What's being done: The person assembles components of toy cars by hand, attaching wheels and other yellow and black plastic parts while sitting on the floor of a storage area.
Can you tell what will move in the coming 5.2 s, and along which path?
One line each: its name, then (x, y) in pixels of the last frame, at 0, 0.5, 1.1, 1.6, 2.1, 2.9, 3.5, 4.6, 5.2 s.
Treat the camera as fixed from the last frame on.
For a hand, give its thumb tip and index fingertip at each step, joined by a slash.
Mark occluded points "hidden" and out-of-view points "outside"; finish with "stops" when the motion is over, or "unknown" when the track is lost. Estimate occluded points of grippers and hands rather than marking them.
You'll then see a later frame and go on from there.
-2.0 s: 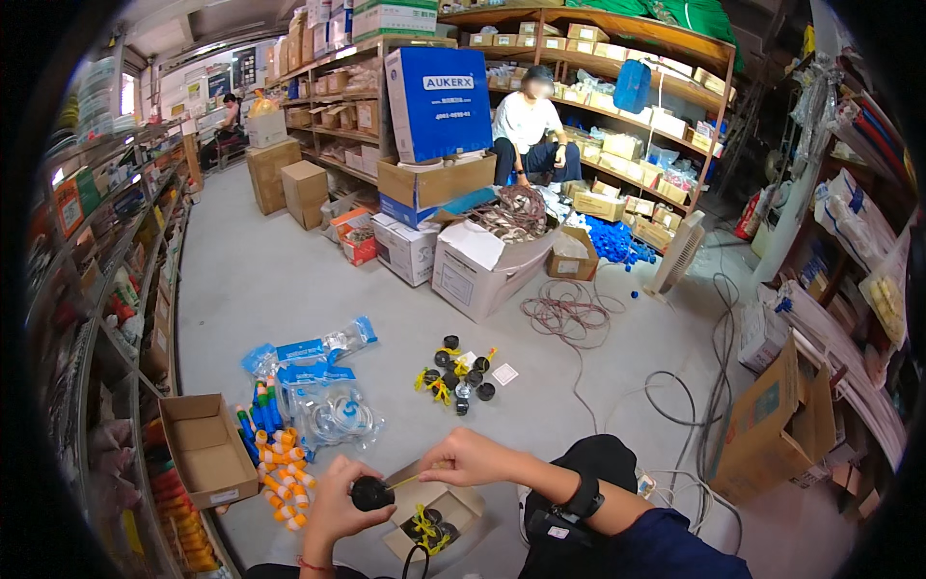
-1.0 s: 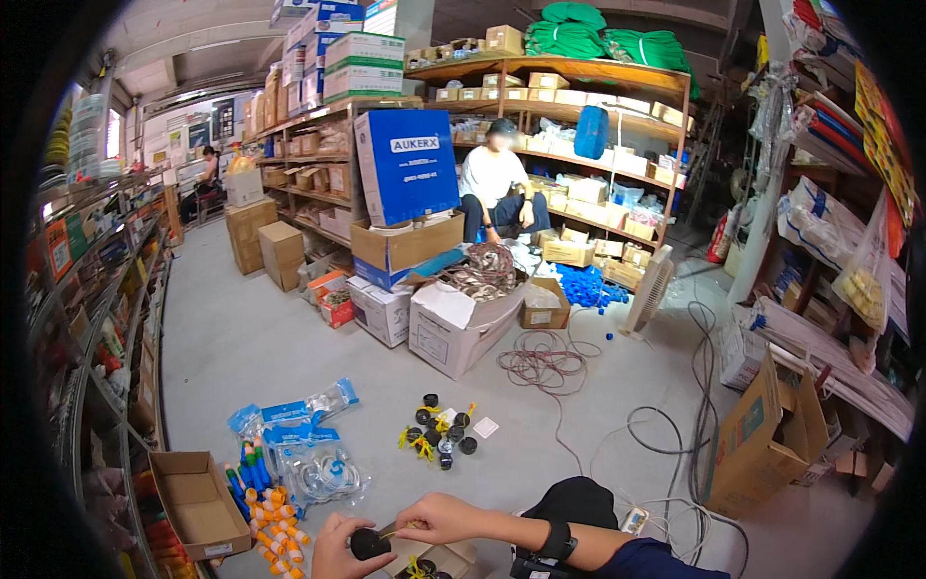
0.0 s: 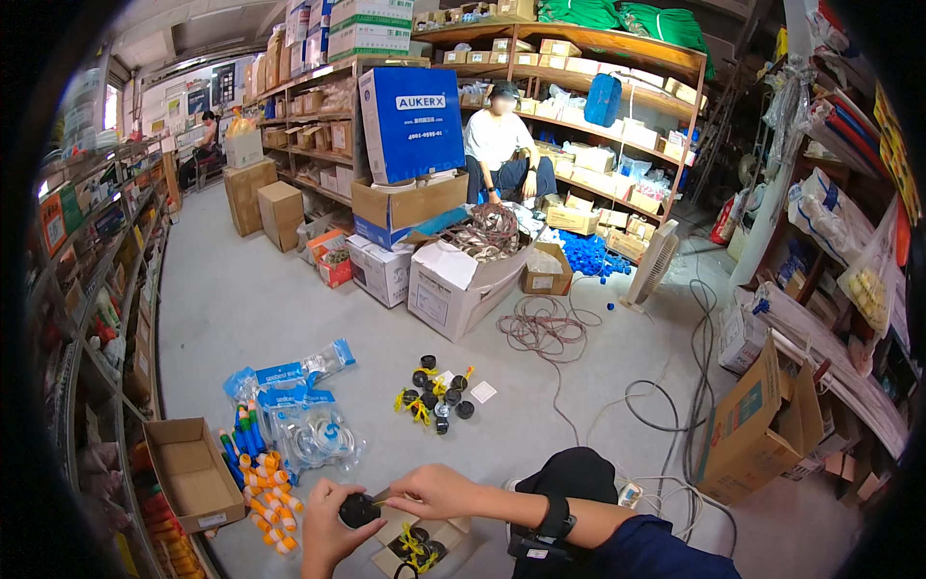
black round spool with yellow cord: (357, 510) (346, 517) (357, 508) (355, 505) (341, 500) (388, 512) (405, 512) (409, 530) (415, 533)
left hand: (380, 524)/(360, 496) (358, 527)/(343, 506) (371, 518)/(357, 497) (374, 515)/(358, 493) (353, 507)/(333, 486) (403, 524)/(390, 497) (402, 510)/(404, 511) (405, 510)/(411, 510) (410, 510)/(418, 501)
right hand: (394, 504)/(411, 501) (394, 507)/(415, 504) (404, 499)/(421, 495) (412, 506)/(422, 499) (419, 477)/(430, 471) (424, 455)/(423, 455) (429, 460)/(429, 453) (424, 506)/(419, 510) (415, 490)/(397, 472)

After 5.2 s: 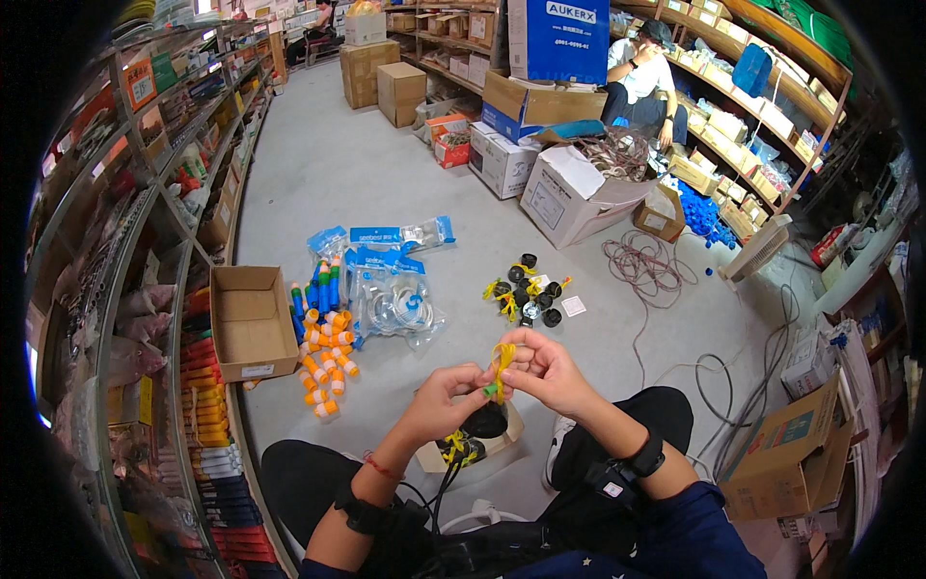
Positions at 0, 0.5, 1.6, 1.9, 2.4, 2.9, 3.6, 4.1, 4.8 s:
black round spool with yellow cord: (486, 420) (494, 415) (517, 388) (496, 376) (477, 371) (463, 383) (477, 433) stops
left hand: (490, 393)/(500, 387) (495, 388)/(506, 379) (486, 395)/(501, 393) (493, 407)/(476, 374) (484, 403)/(465, 371) (479, 406)/(461, 369) (407, 372)/(399, 353) (409, 387)/(406, 372) (405, 387)/(404, 374)
right hand: (507, 372)/(494, 349) (512, 361)/(495, 338) (517, 358)/(505, 348) (496, 370)/(488, 362) (478, 384)/(479, 359) (472, 382)/(466, 379) (492, 443)/(497, 424) (502, 448)/(498, 438) (501, 439)/(491, 430)

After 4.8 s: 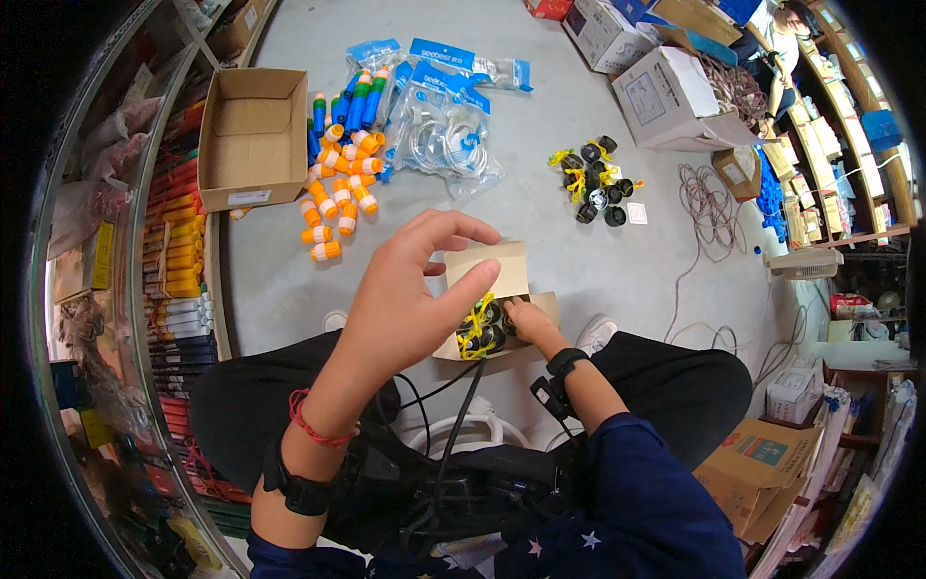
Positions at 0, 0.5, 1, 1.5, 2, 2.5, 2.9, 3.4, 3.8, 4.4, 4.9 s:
black round spool with yellow cord: (509, 321) (514, 308) hidden hidden hidden (523, 335) stops
black round spool with yellow cord: (586, 213) (586, 213) (586, 213) (582, 217) (596, 241) (569, 220) (616, 257) (633, 286) (632, 256) (588, 229) (592, 239)
left hand: (490, 270)/(489, 247) (476, 271)/(473, 243) (422, 294)/(427, 267) unknown
right hand: (518, 326)/(510, 313) (509, 325)/(505, 314) (561, 244)/(562, 228) (552, 238)/(554, 226) (574, 224)/(581, 226) (627, 261)/(625, 250) (661, 221)/(641, 233) (667, 234)/(651, 242) (662, 233)/(646, 244) (653, 225)/(635, 229) (675, 234)/(648, 232)

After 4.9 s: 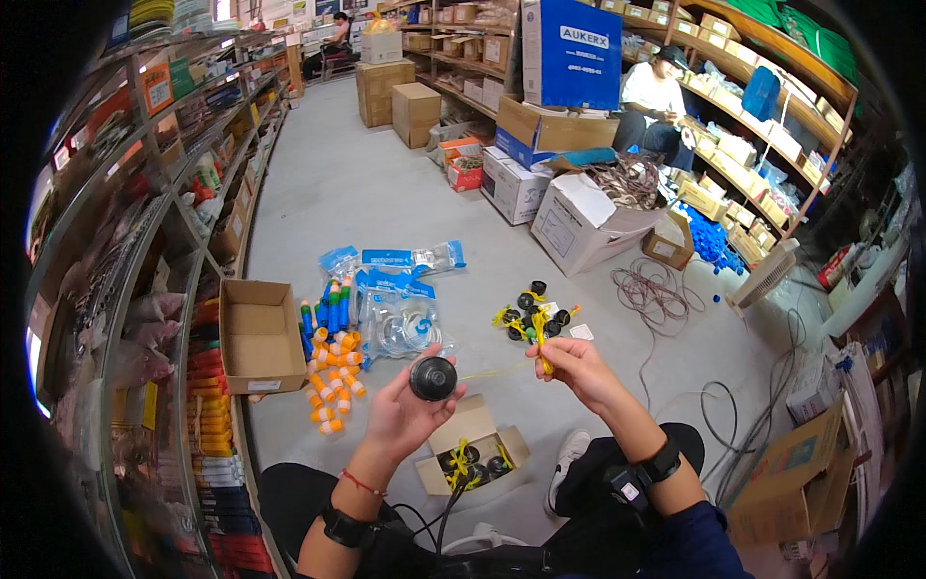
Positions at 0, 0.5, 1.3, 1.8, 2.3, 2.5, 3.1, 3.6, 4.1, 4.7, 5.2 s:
black round spool with yellow cord: (433, 378) (429, 384) (448, 390) (448, 386) (451, 385) (454, 385) (450, 383) (445, 379) (443, 379) (459, 401) (475, 399)
left hand: (406, 364)/(437, 348) (388, 358)/(433, 351) unknown
right hand: (544, 348)/(528, 355) (527, 367)/(522, 358) (524, 348)/(517, 341) (504, 386)/(497, 377) (507, 402)/(501, 388) (508, 407)/(500, 396) (506, 394)/(495, 392) (498, 398)/(486, 400) (493, 404)/(480, 410) (497, 415)/(503, 411) (503, 411)/(515, 403)

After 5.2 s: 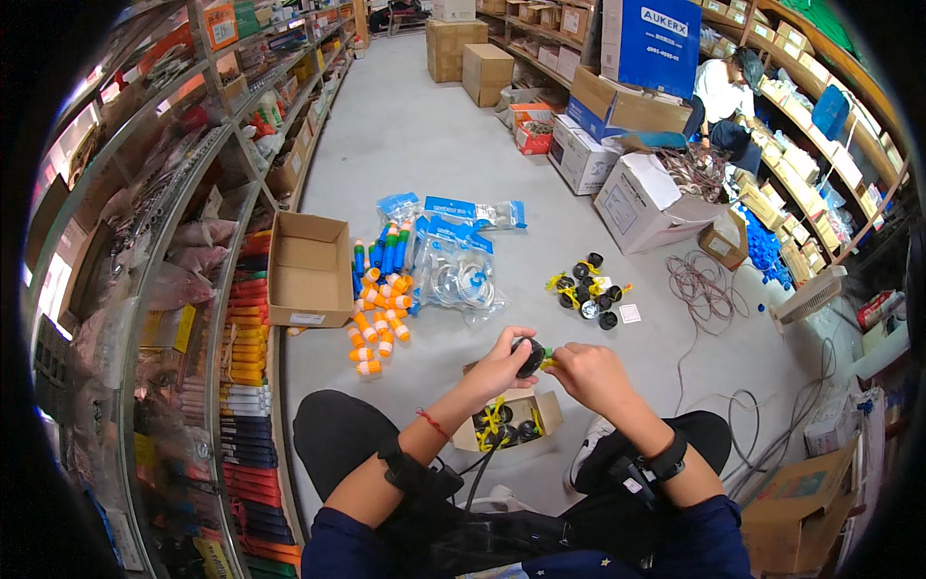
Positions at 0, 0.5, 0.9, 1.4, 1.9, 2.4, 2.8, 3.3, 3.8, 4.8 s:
black round spool with yellow cord: (527, 356) (534, 358) (532, 361) (543, 372) (525, 344) (524, 341) (528, 345) (529, 354) (538, 365) (529, 365)
left hand: (529, 342)/(533, 339) (539, 369)/(539, 340) (540, 397)/(542, 342) (553, 392)/(561, 354) (532, 340)/(534, 325) (510, 320)/(525, 319) (505, 319)/(537, 325) (513, 331)/(535, 333) (545, 372)/(542, 346) (538, 374)/(535, 351)
right hand: (552, 372)/(565, 366) (549, 388)/(560, 378) (546, 382)/(557, 359) (545, 396)/(554, 340) (544, 359)/(554, 337) (541, 356)/(534, 339) (541, 352)/(544, 341) (540, 363)/(553, 354) (559, 340)/(566, 336) (539, 346)/(546, 344)

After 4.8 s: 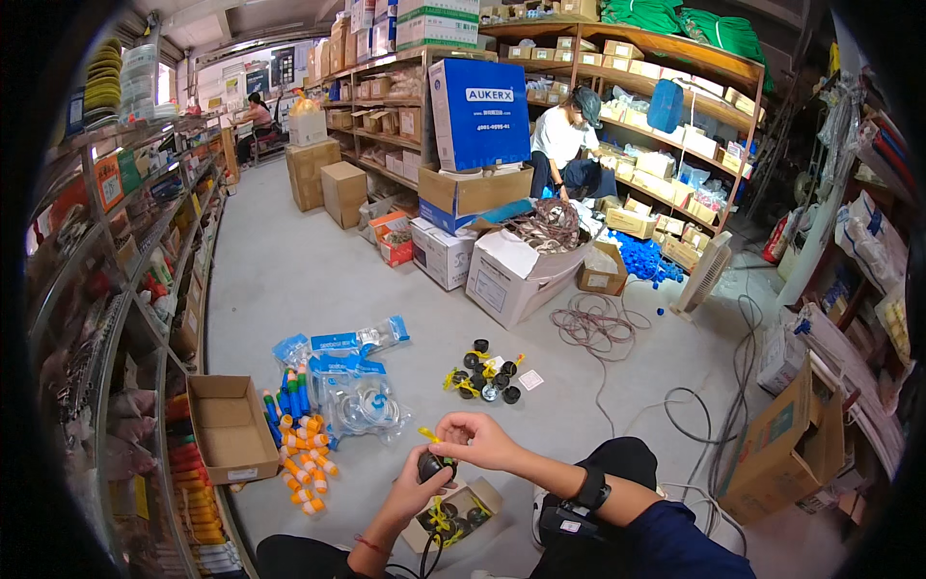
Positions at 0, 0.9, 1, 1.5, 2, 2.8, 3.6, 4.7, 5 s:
black round spool with yellow cord: (435, 466) (418, 459) (418, 459) (420, 462) (424, 463) (429, 458) (430, 463) (416, 463) (406, 461)
left hand: (448, 471)/(439, 452) (425, 457)/(418, 442) (425, 457)/(419, 441) (431, 466)/(423, 445) (432, 463)/(424, 443) (437, 461)/(430, 439) (450, 478)/(435, 445) (432, 471)/(421, 448) (422, 465)/(409, 443)
right hand: (434, 449)/(441, 445) (435, 460)/(434, 452) (437, 457)/(433, 450) (437, 467)/(439, 461) (441, 462)/(441, 460) (441, 462)/(446, 445) (434, 467)/(430, 457) (438, 450)/(433, 454) (486, 507)/(479, 495)

